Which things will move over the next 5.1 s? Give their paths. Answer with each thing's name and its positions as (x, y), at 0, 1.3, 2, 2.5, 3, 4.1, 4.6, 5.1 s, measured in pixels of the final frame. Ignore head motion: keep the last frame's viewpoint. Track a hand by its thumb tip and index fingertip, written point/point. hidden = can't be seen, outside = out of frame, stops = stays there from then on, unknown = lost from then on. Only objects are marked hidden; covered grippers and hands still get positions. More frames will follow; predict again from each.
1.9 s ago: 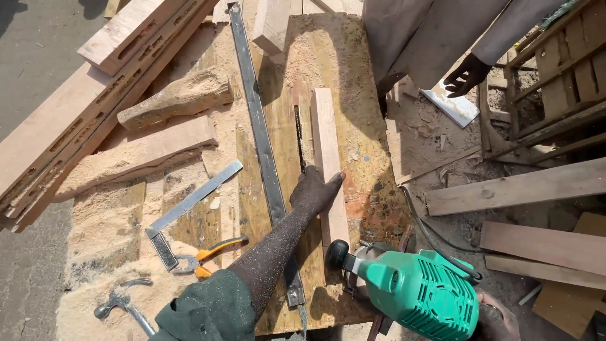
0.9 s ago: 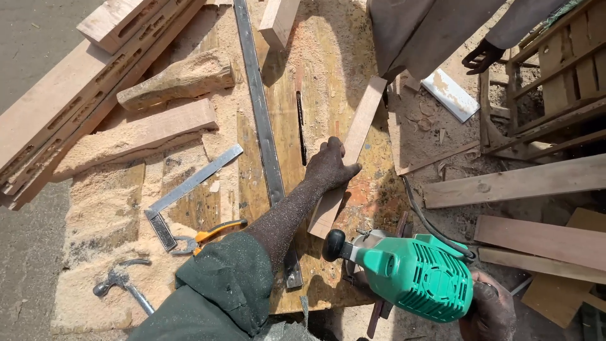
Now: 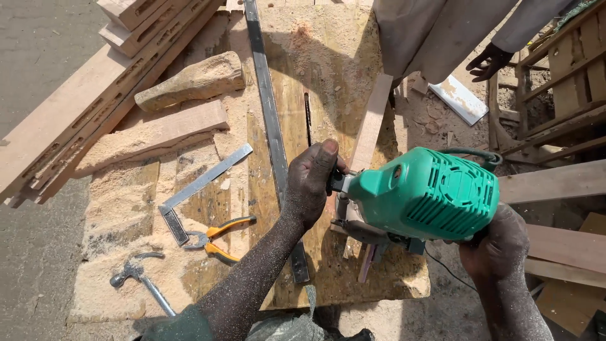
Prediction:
green DCA plunge router: (419, 199) (377, 139) (376, 142) (376, 142) (373, 149) (362, 210) (356, 222) (353, 222)
left hand: (331, 145)/(343, 170) (319, 101)/(325, 119) (318, 108)/(324, 123) (317, 107)/(323, 123) (318, 114)/(323, 130) (295, 173)/(301, 185) (289, 179)/(285, 199) (288, 182)/(282, 200)
right hand: (473, 216)/(466, 224) (433, 135)/(424, 151) (429, 137)/(419, 152) (428, 137)/(418, 152) (425, 142)/(417, 156) (418, 211)/(414, 219) (417, 222)/(411, 241) (413, 221)/(409, 241)

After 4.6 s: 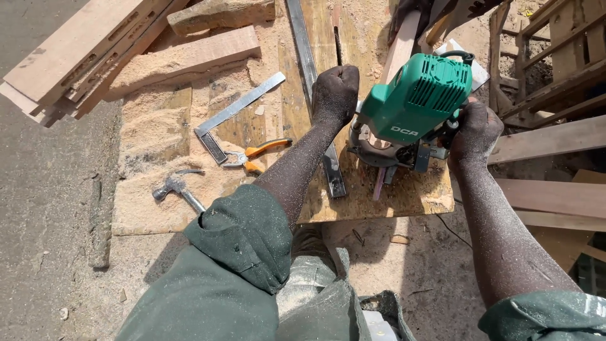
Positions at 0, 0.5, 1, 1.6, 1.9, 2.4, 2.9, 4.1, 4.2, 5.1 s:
green DCA plunge router: (412, 107) (409, 107) (401, 110) (410, 99) (413, 93) (419, 71) (424, 57) (425, 56) (427, 61) (417, 105)
left hand: (349, 68)/(343, 89) (348, 70)/(341, 88) (345, 76)/(349, 94) (349, 60)/(351, 81) (354, 53)/(346, 77) (360, 37)/(354, 59) (364, 25)/(360, 47) (365, 20)/(358, 44) (365, 24)/(357, 49) (354, 67)/(349, 91)
right hand: (469, 104)/(463, 122) (465, 104)/(460, 123) (451, 101)/(442, 121) (461, 91)/(455, 108) (469, 87)/(457, 109) (469, 69)/(459, 90) (475, 52)/(460, 75) (478, 49)/(468, 70) (482, 54)/(471, 78) (473, 102)/(460, 121)

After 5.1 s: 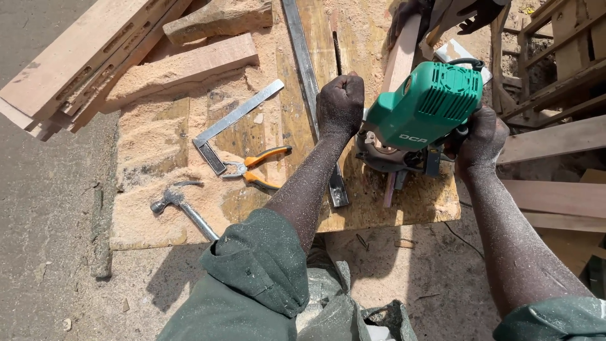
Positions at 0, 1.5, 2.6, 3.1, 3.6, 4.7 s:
green DCA plunge router: (421, 114) (428, 93) (429, 81) (423, 83) stops
left hand: (354, 76)/(350, 100) (358, 57)/(364, 73) (363, 45)/(367, 64) (362, 48)/(365, 69) (361, 49)/(361, 70) (362, 44)/(358, 67)
right hand: (481, 109)/(466, 129) (472, 96)/(468, 104) (473, 76)/(466, 89) (470, 77)/(464, 91) (476, 74)/(467, 92) outside/(439, 28)

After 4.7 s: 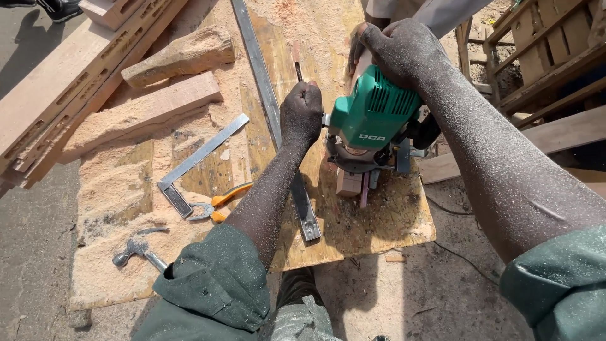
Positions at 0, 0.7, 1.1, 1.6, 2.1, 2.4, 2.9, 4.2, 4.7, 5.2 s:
green DCA plunge router: (377, 116) (378, 115) (376, 116) (377, 114) (377, 115) (374, 116) (382, 117) (391, 113) (385, 117) (386, 118)
left hand: (312, 83)/(313, 104) (324, 170)/(327, 172) (325, 166)/(325, 166) (333, 167)/(332, 169) (327, 147)/(344, 165) (294, 144)/(301, 146) (401, 64)/(390, 53) (392, 66)/(391, 65) stops
right hand: (363, 26)/(384, 63) (363, 29)/(379, 60) (360, 30)/(376, 64) (361, 31)/(378, 61) (361, 30)/(380, 61) (363, 28)/(383, 61) (413, 12)/(411, 19) (418, 149)/(403, 142) (410, 147)/(384, 154) (420, 143)/(391, 151)

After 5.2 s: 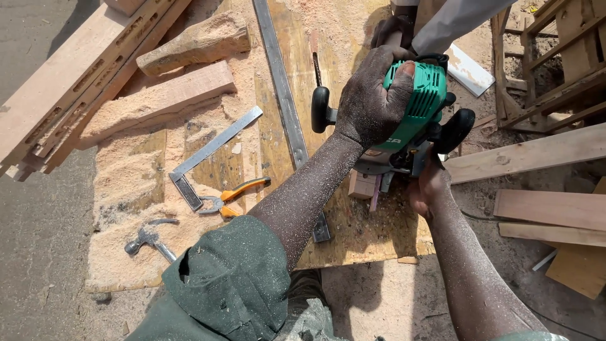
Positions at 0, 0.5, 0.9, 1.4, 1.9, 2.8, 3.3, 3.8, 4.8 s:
green DCA plunge router: (400, 116) (396, 108) (399, 112) (392, 115) (387, 116) (388, 113) stops
left hand: (407, 65)/(407, 58) (405, 61)/(406, 53) (403, 64)/(405, 58) (388, 80)/(386, 51) (331, 159)/(328, 157) (327, 164)/(335, 157) (333, 171)/(331, 147) (327, 155)/(334, 150) (308, 107)/(302, 119)
right hand: (437, 143)/(405, 150) (441, 146)/(424, 146) (489, 120)/(486, 128) outside/(391, 25) (385, 18)/outside (373, 1)/(406, 42) (370, 1)/(400, 41) (371, 6)/(387, 23) outside/(390, 44)

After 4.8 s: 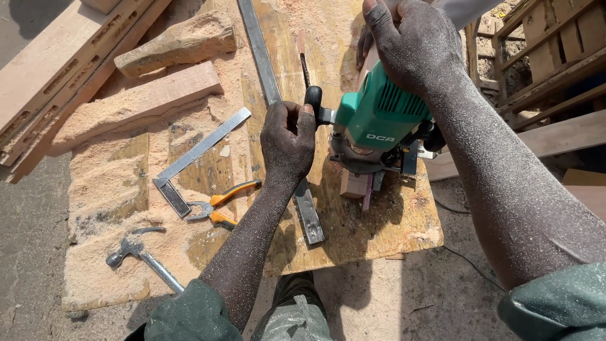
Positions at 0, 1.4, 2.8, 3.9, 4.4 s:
green DCA plunge router: (384, 114) (395, 110) (390, 113) (388, 133) (389, 118)
left hand: (310, 110)/(303, 122) (329, 69)/(328, 91) (326, 72)/(327, 96) (322, 93)/(323, 114) (324, 80)/(325, 100)
right hand: (371, 4)/(391, 47) (449, 91)/(448, 105) (440, 99)/(436, 117) (439, 115)/(435, 134) (435, 101)/(432, 122)

